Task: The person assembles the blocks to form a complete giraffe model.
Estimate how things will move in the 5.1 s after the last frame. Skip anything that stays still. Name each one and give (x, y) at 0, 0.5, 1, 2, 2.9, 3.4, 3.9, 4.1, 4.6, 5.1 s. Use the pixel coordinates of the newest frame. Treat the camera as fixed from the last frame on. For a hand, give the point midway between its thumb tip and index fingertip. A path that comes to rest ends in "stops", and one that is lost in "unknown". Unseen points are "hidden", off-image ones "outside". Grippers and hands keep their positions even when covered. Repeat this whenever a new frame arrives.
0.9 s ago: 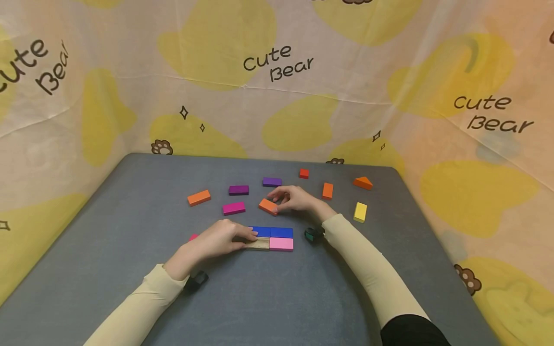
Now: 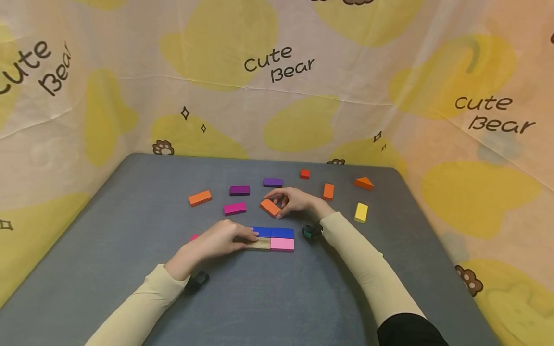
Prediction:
orange rectangular block: (271, 208) (274, 206) (281, 204) (297, 220) (295, 250) (294, 259) (294, 262) stops
right hand: (267, 208) (271, 206) (278, 205) (294, 221) (292, 252) (292, 261) (292, 264) stops

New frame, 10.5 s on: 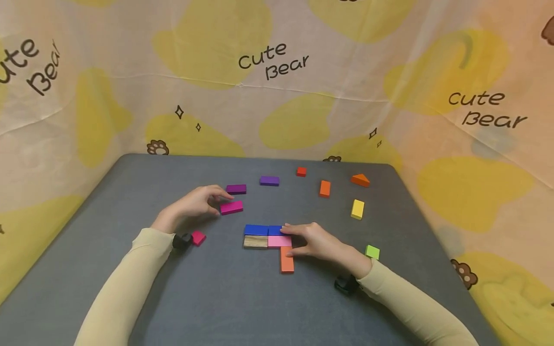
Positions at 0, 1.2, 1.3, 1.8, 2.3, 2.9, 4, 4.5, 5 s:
magenta rectangular block: (231, 208) (228, 208) (229, 209) (232, 211) (234, 232) (239, 255) (242, 263) stops
left hand: (223, 207) (224, 208) (225, 209) (230, 213) (232, 234) (237, 258) (239, 265) stops

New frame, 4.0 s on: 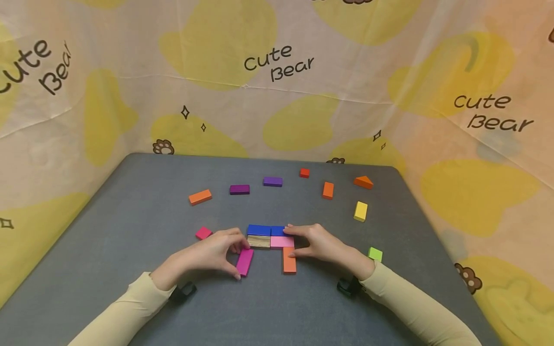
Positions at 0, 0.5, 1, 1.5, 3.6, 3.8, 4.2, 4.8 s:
small pink square block: (203, 234) (203, 234) (203, 234) (203, 234) (203, 234) (203, 234) (204, 234) (215, 243)
left hand: (242, 264) (238, 262) (241, 262) (242, 261) (202, 234) (202, 236) (200, 236) (211, 245)

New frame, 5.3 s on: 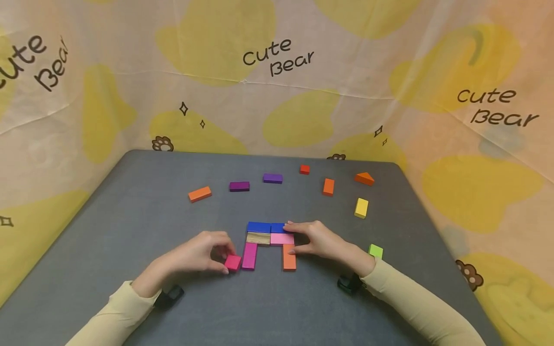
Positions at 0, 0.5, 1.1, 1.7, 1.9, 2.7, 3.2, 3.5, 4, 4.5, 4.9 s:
small pink square block: (233, 262) (239, 273) (239, 277) (240, 277) (241, 276) stops
left hand: (228, 266) (235, 277) (235, 279) (232, 279) (233, 278) (234, 279) (234, 280) (233, 279) (243, 241) (247, 240) (248, 242)

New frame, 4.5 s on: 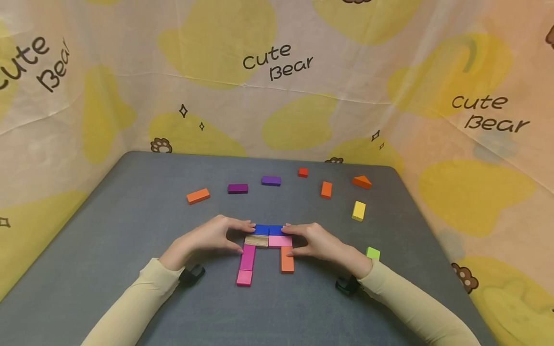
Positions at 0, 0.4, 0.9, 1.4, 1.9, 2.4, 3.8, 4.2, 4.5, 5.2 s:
small lime green square block: (373, 254) (373, 254) (373, 254) (373, 254) (373, 254) hidden (372, 251) (369, 251) (366, 249) (338, 248)

